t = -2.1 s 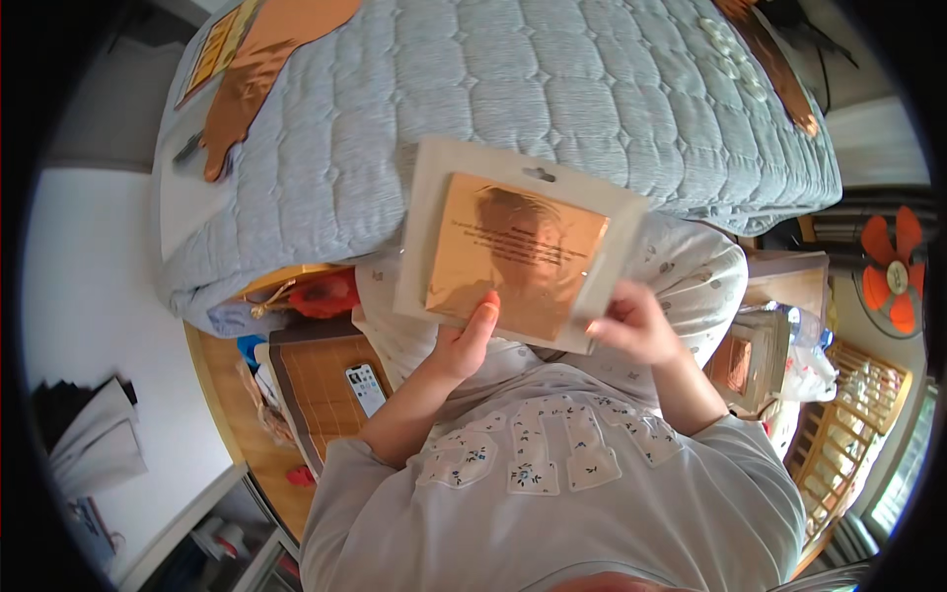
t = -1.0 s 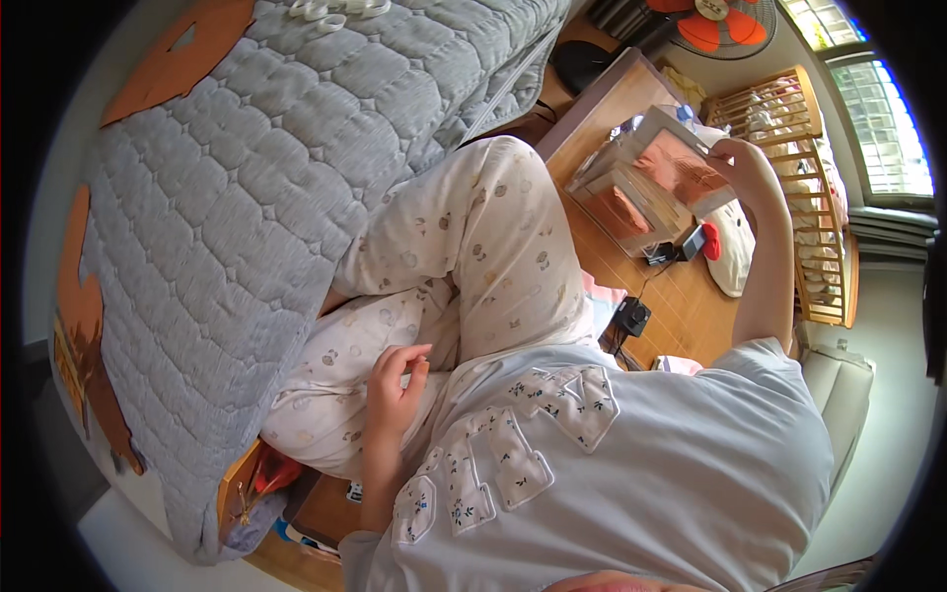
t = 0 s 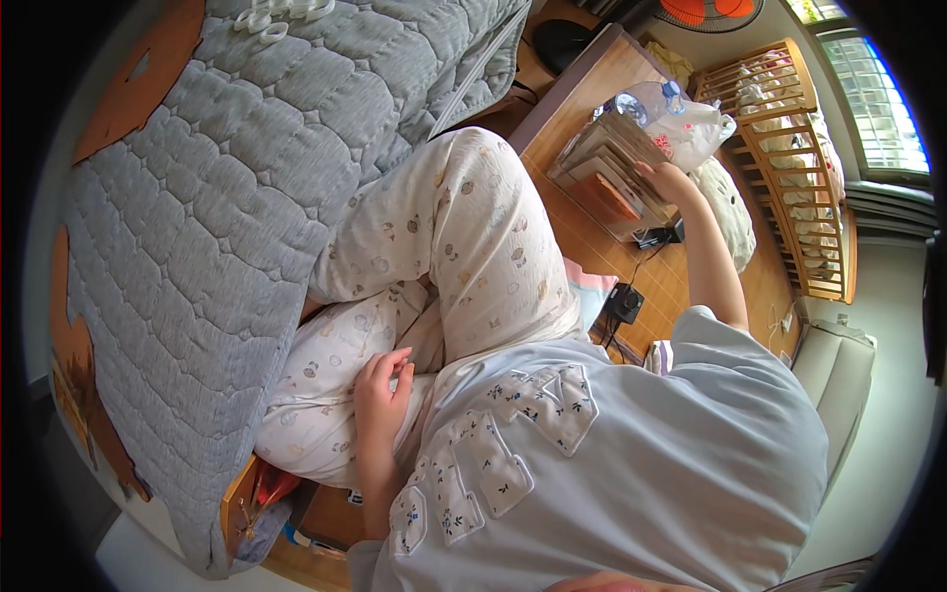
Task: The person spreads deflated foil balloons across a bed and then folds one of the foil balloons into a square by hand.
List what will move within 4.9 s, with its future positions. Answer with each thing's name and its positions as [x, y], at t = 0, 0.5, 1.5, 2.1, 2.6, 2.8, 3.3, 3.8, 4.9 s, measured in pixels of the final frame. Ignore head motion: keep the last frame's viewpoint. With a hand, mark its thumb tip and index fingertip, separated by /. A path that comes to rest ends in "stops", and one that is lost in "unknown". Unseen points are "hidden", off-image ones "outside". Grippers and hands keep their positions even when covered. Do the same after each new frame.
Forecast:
left hand: [407, 368]/[407, 353] [408, 367]/[407, 352] [323, 433]/[333, 427] [281, 498]/[285, 505] [288, 495]/[292, 503] [280, 489]/[284, 496] [290, 487]/[291, 490] [274, 475]/[278, 477] [280, 478]/[268, 471]
right hand: [634, 160]/[652, 181] [632, 164]/[642, 173] [367, 416]/[345, 422] [372, 387]/[361, 396] [371, 365]/[364, 372] [371, 362]/[364, 368] [371, 363]/[366, 367] stops

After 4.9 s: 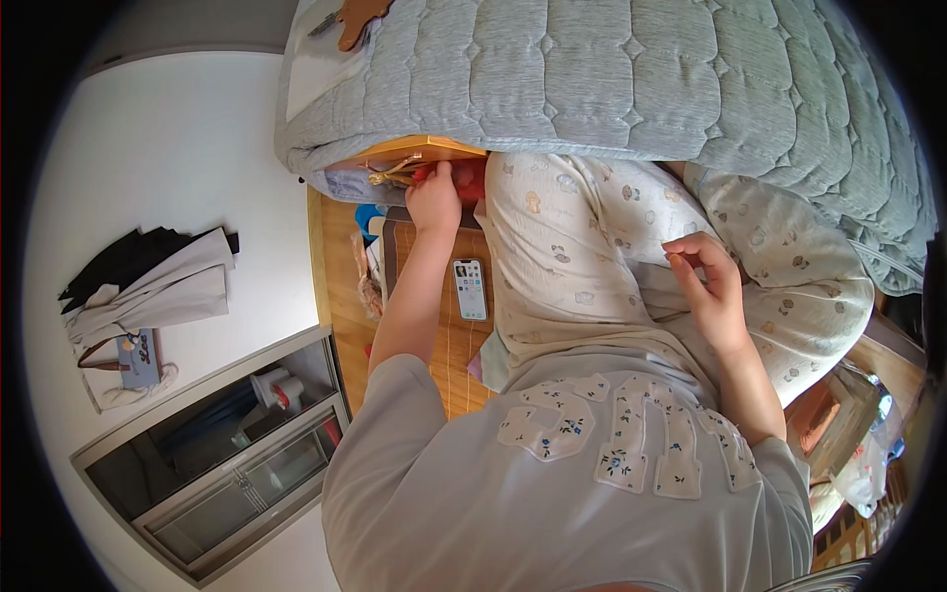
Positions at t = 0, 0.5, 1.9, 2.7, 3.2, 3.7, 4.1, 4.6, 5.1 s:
left hand: [446, 183]/[445, 168] [442, 184]/[445, 174] [449, 161]/[446, 155] [451, 176]/[441, 161] [442, 182]/[436, 172] [443, 172]/[436, 174] [454, 159]/[444, 163] [458, 169]/[447, 167] [456, 172]/[446, 172]
right hand: [675, 261]/[668, 254] [675, 260]/[668, 252] [858, 433]/[861, 448] [818, 428]/[820, 430] [843, 430]/[855, 447] [811, 489]/[816, 492] [820, 469]/[825, 447] [813, 462]/[814, 429] [825, 463]/[823, 427]

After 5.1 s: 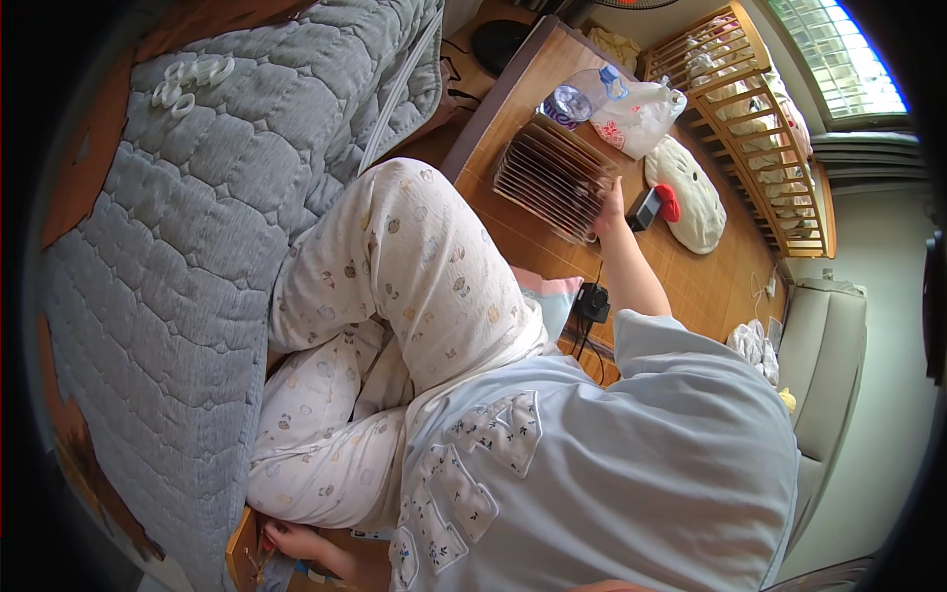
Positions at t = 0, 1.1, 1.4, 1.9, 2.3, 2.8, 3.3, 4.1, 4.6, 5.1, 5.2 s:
right hand: [618, 173]/[582, 175] [532, 232]/[527, 194] [555, 181]/[555, 145] [561, 157]/[574, 114] [562, 165]/[570, 117] [566, 149]/[573, 114] [563, 139]/[572, 108] [537, 157]/[541, 130] [529, 172]/[538, 162] stops

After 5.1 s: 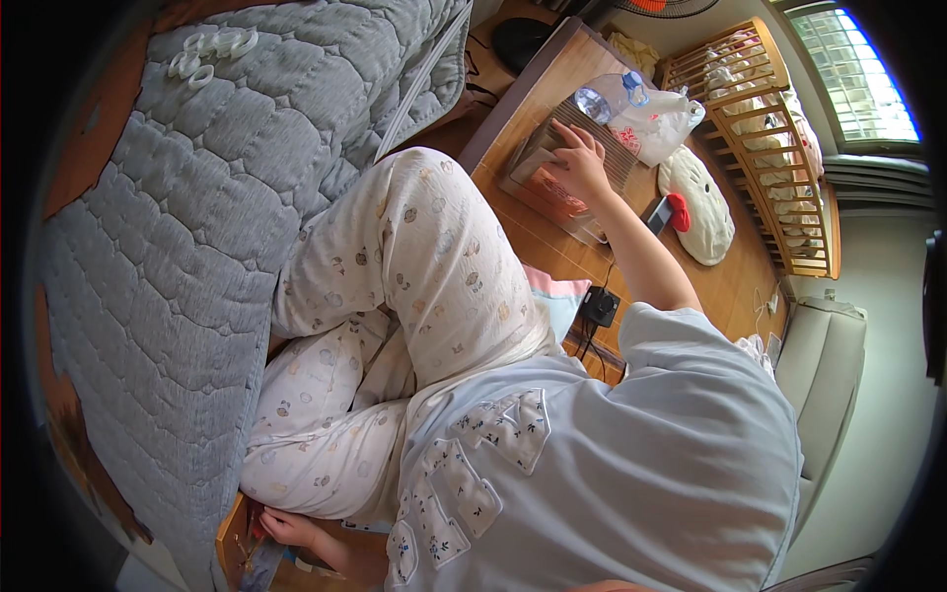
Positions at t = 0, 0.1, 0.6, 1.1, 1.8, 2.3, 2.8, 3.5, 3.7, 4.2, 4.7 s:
copper foil letter A balloon: [98, 124] [98, 124] [98, 124] [98, 124] [98, 124] [98, 124] [82, 137] [84, 141] [83, 141] [80, 132] hidden
left hand: [265, 506]/[270, 507] [267, 509]/[272, 508] [358, 577]/[340, 541] outside unknown
right hand: [548, 168]/[553, 162] [547, 168]/[553, 162] [556, 158]/[558, 156] [536, 148]/[522, 136] [245, 136]/[201, 153] [122, 156]/[119, 142] [130, 148]/[130, 138] [125, 133]/[129, 131] [118, 133]/[123, 124] [108, 114]/[113, 106] unknown

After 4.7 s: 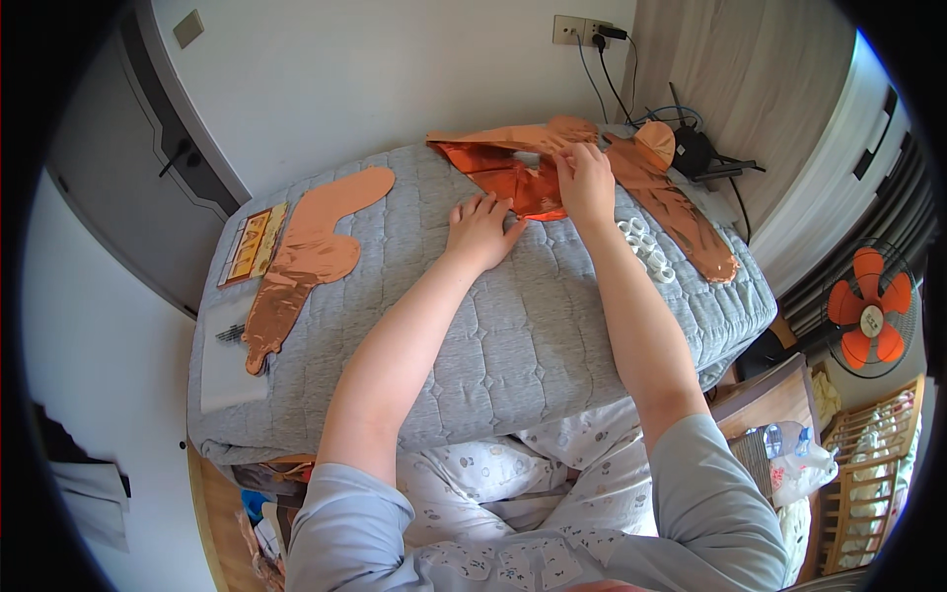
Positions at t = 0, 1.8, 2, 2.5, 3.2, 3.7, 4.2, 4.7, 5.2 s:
copper foil letter A balloon: [518, 141] [518, 145] [511, 141] [513, 146] [486, 124] [467, 160] [466, 237] [457, 304] [453, 299]
left hand: [523, 224]/[505, 199] [521, 227]/[505, 200] [521, 228]/[503, 199] [513, 164]/[480, 123] [408, 98]/[401, 93] [361, 106]/[357, 99] [368, 169]/[341, 139] [289, 214]/[251, 137] [390, 373]/[370, 313]
right hand: [559, 158]/[564, 156] [552, 147]/[556, 141] [557, 145]/[562, 139] [569, 149]/[574, 143] [505, 183]/[525, 133] [588, 135]/[573, 122] [528, 175]/[517, 186] [516, 255]/[536, 250] [506, 243]/[519, 240]

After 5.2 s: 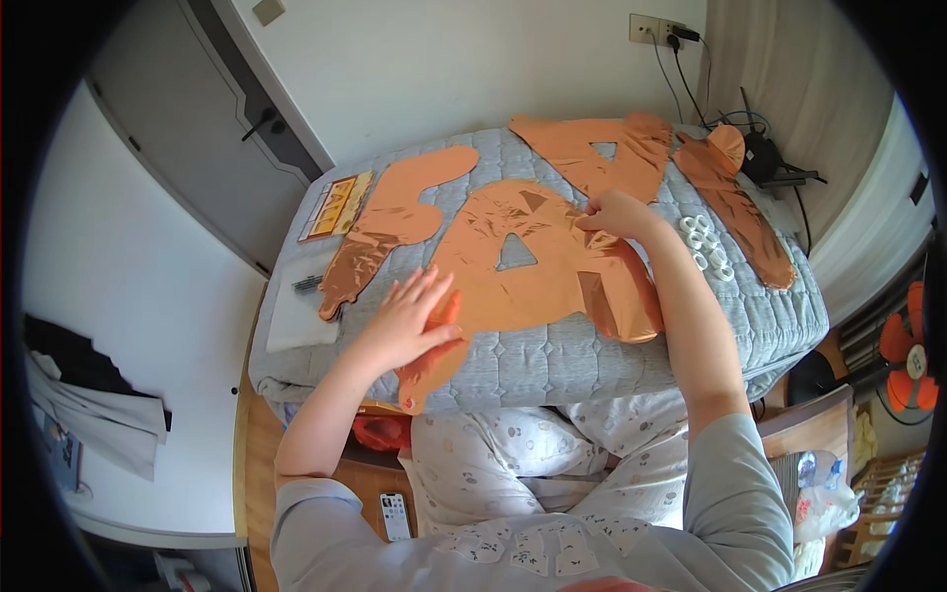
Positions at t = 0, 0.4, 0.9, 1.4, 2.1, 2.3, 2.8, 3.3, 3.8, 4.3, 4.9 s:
copper foil letter A balloon: [525, 274] [513, 275] [495, 271] stops
copper foil letter F balloon: [397, 212] [397, 212] [397, 212] [397, 212] [401, 220] [403, 216] [411, 204] [469, 97] [538, 195] [536, 261] [548, 260]
left hand: [457, 334]/[446, 276] [427, 329]/[421, 282] [336, 290]/[321, 267] [292, 292]/[309, 297] [316, 293]/[323, 307] [317, 293]/[324, 308] [306, 291]/[313, 288] [325, 304]/[325, 310] [327, 300]/[329, 296] [418, 336]/[421, 315] [410, 336]/[416, 320]
right hand: [580, 227]/[592, 226] [600, 255]/[605, 242] [603, 244]/[615, 232] [503, 212]/[509, 203] [345, 319]/[346, 305] [346, 314]/[348, 307] [337, 264]/[346, 264] [496, 32]/[503, 33] [535, 301]/[526, 291] [539, 383]/[529, 350] [558, 336]/[558, 302]

